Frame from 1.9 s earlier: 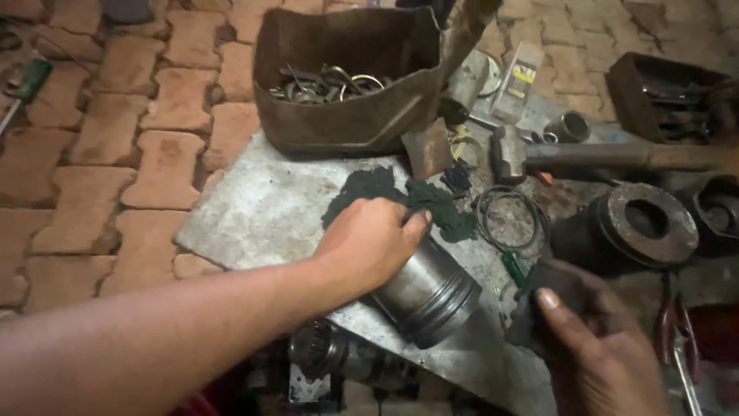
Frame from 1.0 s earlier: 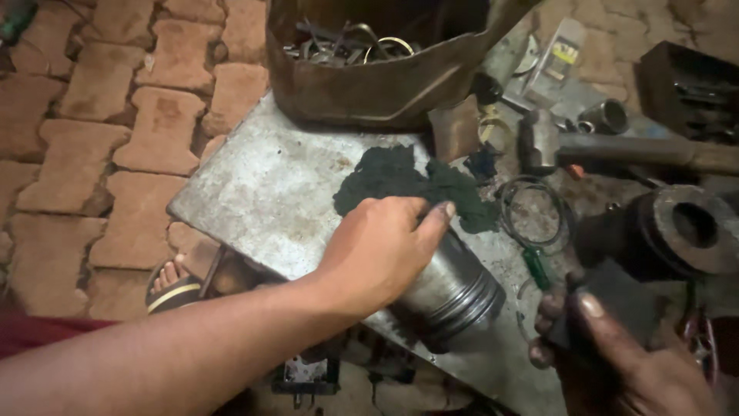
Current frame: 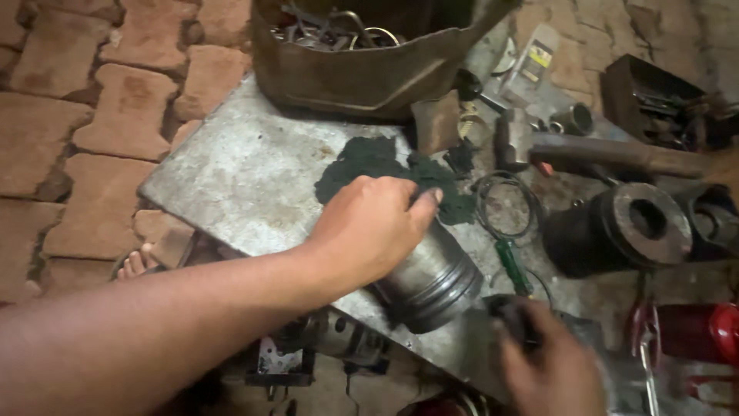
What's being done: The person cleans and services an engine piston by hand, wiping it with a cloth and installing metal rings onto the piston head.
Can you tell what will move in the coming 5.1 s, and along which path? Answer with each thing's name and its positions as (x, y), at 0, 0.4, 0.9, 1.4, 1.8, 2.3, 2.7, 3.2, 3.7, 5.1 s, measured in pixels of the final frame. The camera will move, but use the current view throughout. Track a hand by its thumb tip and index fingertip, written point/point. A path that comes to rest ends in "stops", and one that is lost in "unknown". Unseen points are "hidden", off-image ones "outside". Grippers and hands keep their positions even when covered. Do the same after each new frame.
shiny grooved metal piston: (425, 272) (428, 271) (431, 270) (426, 271) (424, 270) (418, 272) (416, 271) (416, 273) (416, 274) (409, 275)
dark piece of emery cloth: (512, 318) (478, 310) stops
thin metal piston ring: (521, 296) (521, 296) (551, 315) (534, 338) (519, 328) (511, 310) (520, 314) (505, 307) (520, 270) (516, 266)
left hand: (436, 194)/(410, 219) (441, 194)/(407, 222) (441, 191)/(411, 216) (434, 192)/(402, 224) (432, 195)/(404, 221) (427, 199)/(402, 223) (427, 198)/(404, 221) (425, 202)/(401, 222) (425, 202)/(407, 221) (414, 205)/(396, 231)
right hand: (503, 334)/(517, 304) (508, 349)/(532, 341) (587, 319)/(592, 312) (583, 319)/(595, 313) (504, 337)/(512, 312) (491, 382)/(477, 345) (486, 378)/(475, 354) (519, 315)/(524, 293) (496, 273)/(585, 211) (465, 282)/(554, 223)

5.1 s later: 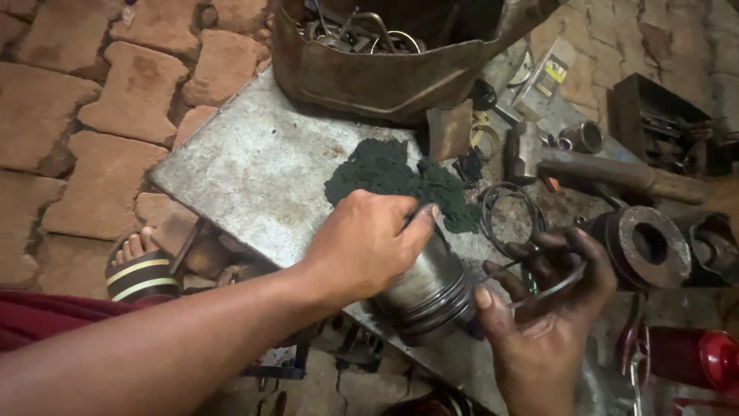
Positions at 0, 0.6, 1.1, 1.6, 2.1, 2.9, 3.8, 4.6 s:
thin metal piston ring: (531, 278) (530, 271) (491, 315) (474, 330) (456, 339) (529, 294) (465, 333) (481, 324)
left hand: (433, 210)/(410, 234) (432, 214)/(408, 234) (436, 208)/(411, 229) (440, 205)/(416, 222) (443, 201)/(419, 218) (440, 205)/(418, 222) (439, 206)/(417, 221) (444, 200)/(422, 218)
right hand: (479, 291)/(574, 239) (490, 280)/(568, 226) (422, 320)/(548, 280) (403, 332)/(507, 294) (388, 344)/(475, 319) (477, 305)/(580, 252) (396, 330)/(493, 303) (405, 319)/(505, 301)

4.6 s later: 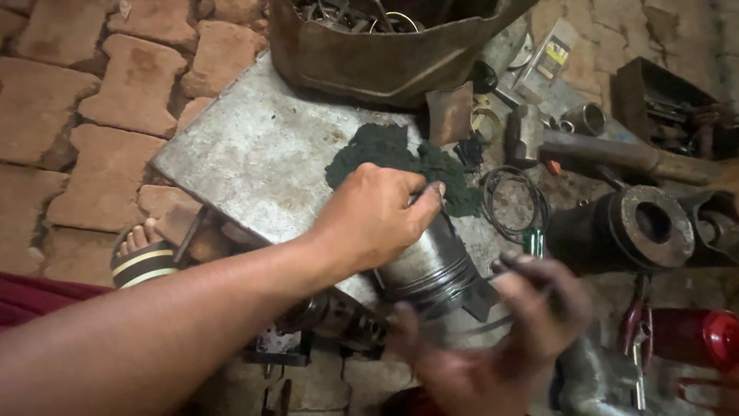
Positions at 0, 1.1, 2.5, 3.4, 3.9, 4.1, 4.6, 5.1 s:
shiny grooved metal piston: (425, 259) (423, 263) (416, 265) (413, 267) (413, 265) (409, 267) stops
thin metal piston ring: (479, 304) (422, 325) (529, 276) (523, 258) (492, 285) (520, 265) (511, 261) (512, 261)
left hand: (440, 186)/(419, 205) (445, 189)/(425, 207) (434, 191)/(410, 209) (433, 194)/(411, 212) (436, 191)/(411, 208) (427, 194)/(400, 214) (420, 201)/(383, 221) (430, 218)/(410, 206)
right hand: (404, 303)/(503, 279) (362, 341)/(378, 337) (477, 286)/(583, 239) (492, 265)/(559, 224) (428, 286)/(542, 241) (499, 267)/(556, 231) (536, 249)/(530, 231) (502, 257)/(549, 223)

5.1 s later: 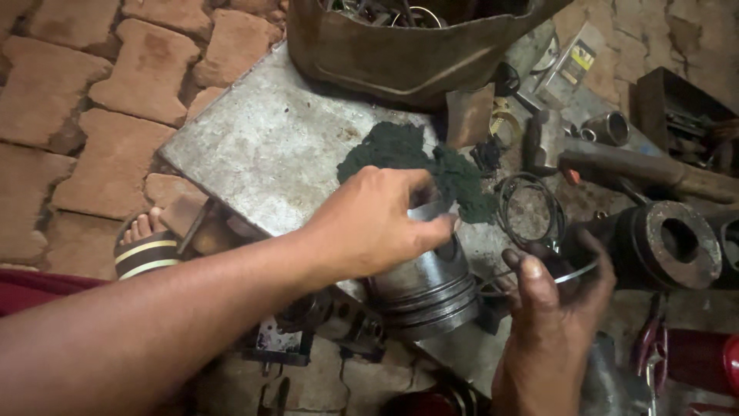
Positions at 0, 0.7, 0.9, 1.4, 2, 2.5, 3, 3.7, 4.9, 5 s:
thin metal piston ring: (538, 273) (482, 307) (500, 315) (535, 306) (528, 306) (531, 307) (477, 332) (462, 336) (509, 305) (525, 260)
right hand: (530, 268)/(580, 234) (401, 296)/(523, 271) (419, 303)/(575, 279) (466, 310)/(611, 278) (449, 305)/(598, 280) (447, 299)/(594, 280) (386, 329)/(520, 316) (376, 332)/(499, 320) (513, 309)/(616, 262) (523, 308)/(588, 272)

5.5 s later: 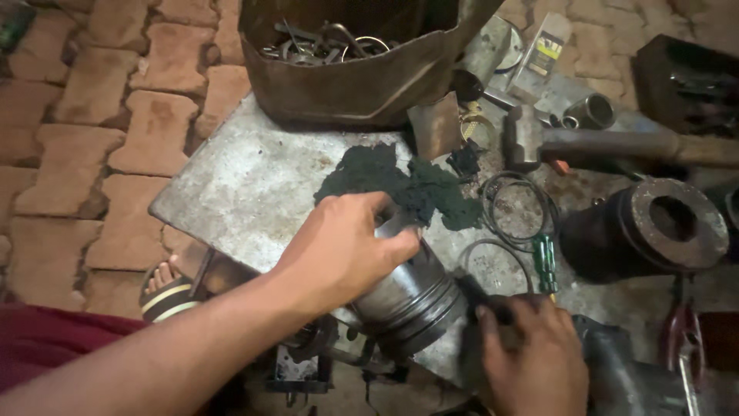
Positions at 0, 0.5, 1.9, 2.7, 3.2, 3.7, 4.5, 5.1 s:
dark piece of emery cloth: (483, 310) (549, 288) (491, 331) (515, 310) (533, 312) (522, 325) (480, 332) (508, 347)
left hand: (411, 236)/(394, 232) (406, 242)/(393, 234) (425, 235)/(406, 233) (420, 246)/(395, 240) (415, 240)/(399, 231) (419, 242)/(399, 238) (417, 243)/(389, 245) (415, 245)/(396, 252)
right hand: (484, 313)/(507, 304) (548, 309)/(565, 302) (492, 347)/(490, 323) (506, 316)/(519, 299) (555, 320)/(574, 319) (540, 324)/(549, 312) (490, 353)/(506, 327) (498, 353)/(513, 319)

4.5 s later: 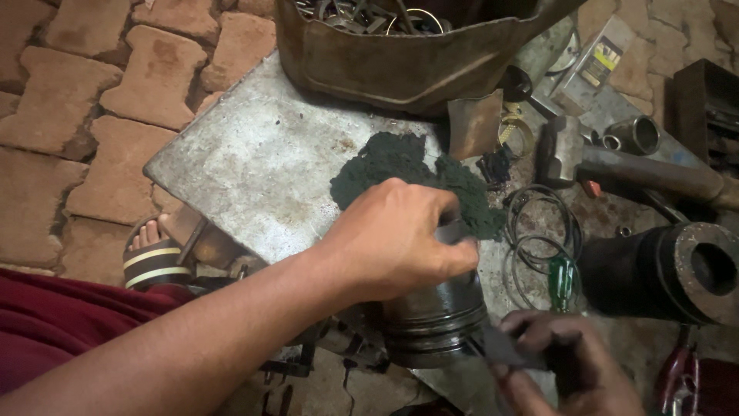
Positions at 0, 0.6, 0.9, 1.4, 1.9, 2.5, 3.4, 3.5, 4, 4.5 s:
dark piece of emery cloth: (510, 349) (536, 368) (514, 351) (508, 348) (507, 347) (502, 336) (495, 336) (480, 337) (515, 344) (526, 335)
left hand: (467, 249)/(427, 243) (465, 250)/(435, 252) (469, 251)/(433, 240) (471, 251)/(441, 239) (469, 251)/(437, 238) (473, 249)/(441, 225) (489, 247)/(452, 234) (491, 244)/(452, 227) (490, 249)/(456, 231) (489, 243)/(457, 221)
right hand: (511, 368)/(534, 345) (517, 369)/(538, 335) (527, 377)/(532, 335) (505, 378)/(490, 343) (528, 370)/(508, 327) (504, 382)/(483, 348) (506, 389)/(487, 342) (508, 381)/(482, 344) (532, 375)/(513, 337) (528, 344)/(523, 318)

